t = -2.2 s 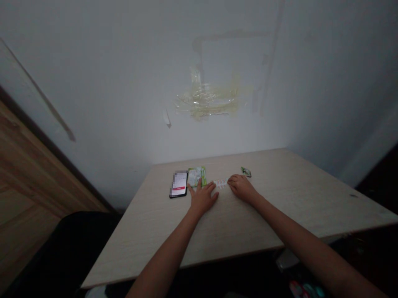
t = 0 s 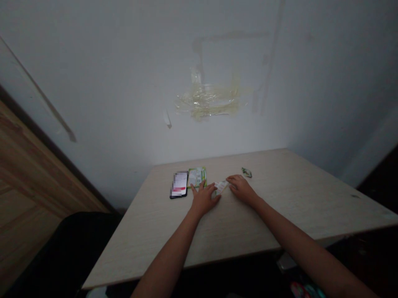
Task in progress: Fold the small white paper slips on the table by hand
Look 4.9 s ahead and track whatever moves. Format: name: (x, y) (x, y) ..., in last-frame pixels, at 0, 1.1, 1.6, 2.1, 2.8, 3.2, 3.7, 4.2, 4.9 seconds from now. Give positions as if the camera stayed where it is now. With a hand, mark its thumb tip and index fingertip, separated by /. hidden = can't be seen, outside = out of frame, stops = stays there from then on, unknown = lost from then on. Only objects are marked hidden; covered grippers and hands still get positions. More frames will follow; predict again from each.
left hand: (220, 196)/(218, 189) (218, 193)/(218, 189) (216, 191)/(214, 191) (215, 190)/(214, 192) (214, 189)/(214, 191) (214, 189)/(216, 185) (218, 193)/(222, 190) stops
right hand: (230, 186)/(225, 180) (227, 190)/(225, 186) (227, 188)/(225, 189) (227, 186)/(228, 187) (227, 186)/(229, 186) (227, 186)/(227, 182) (228, 184)/(225, 184) (225, 189)/(222, 188) (226, 189)/(222, 187)

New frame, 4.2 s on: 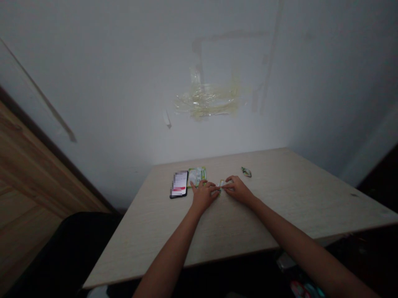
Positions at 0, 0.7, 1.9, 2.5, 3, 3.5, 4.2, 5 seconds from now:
right hand: (225, 188)/(221, 187) (225, 188)/(222, 187) (226, 181)/(225, 179) (225, 183)/(225, 183) (224, 186)/(225, 183) (223, 188)/(225, 183) (222, 195)/(225, 183) (227, 188)/(225, 188)

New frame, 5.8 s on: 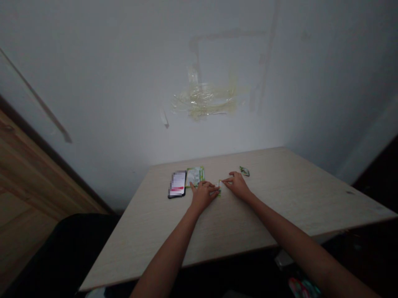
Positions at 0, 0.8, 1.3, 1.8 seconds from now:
right hand: (225, 182)/(224, 181) (222, 183)/(223, 181) (221, 189)/(223, 181) (221, 195)/(223, 181)

